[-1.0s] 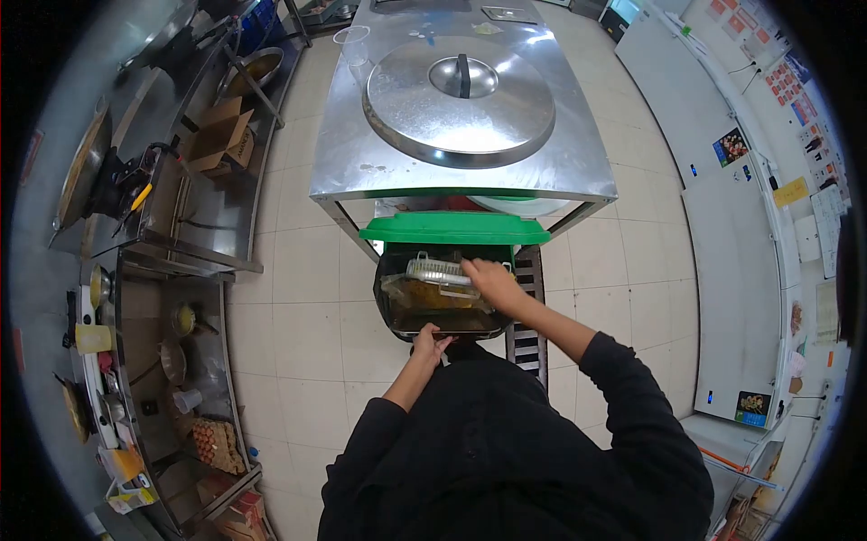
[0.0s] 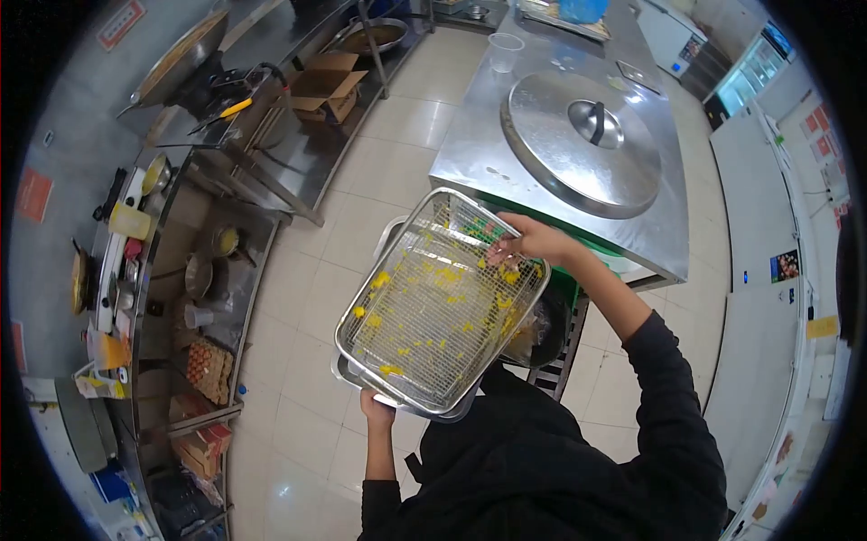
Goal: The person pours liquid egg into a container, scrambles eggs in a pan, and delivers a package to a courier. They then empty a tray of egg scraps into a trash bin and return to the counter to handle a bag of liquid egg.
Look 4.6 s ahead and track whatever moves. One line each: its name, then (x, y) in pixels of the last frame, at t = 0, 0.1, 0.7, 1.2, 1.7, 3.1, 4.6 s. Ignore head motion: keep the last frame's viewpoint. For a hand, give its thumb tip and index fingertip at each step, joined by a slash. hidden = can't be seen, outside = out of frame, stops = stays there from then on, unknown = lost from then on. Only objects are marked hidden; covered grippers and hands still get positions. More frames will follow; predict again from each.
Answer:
wire mesh basket: (443, 298) (431, 315) (434, 321) (369, 402) (298, 461) (282, 435) (258, 394)
stainless steel tray: (423, 322) (429, 322) (435, 326) (372, 407) (302, 464) (285, 435) (261, 395)
left hand: (368, 385)/(380, 368) (360, 388)/(373, 366) (350, 398)/(376, 370) unknown
right hand: (502, 248)/(488, 233) (491, 254)/(482, 242) (496, 268)/(485, 246) (402, 345)/(398, 328) (314, 414)/(313, 398) (267, 403)/(260, 393) (284, 372)/(290, 357)

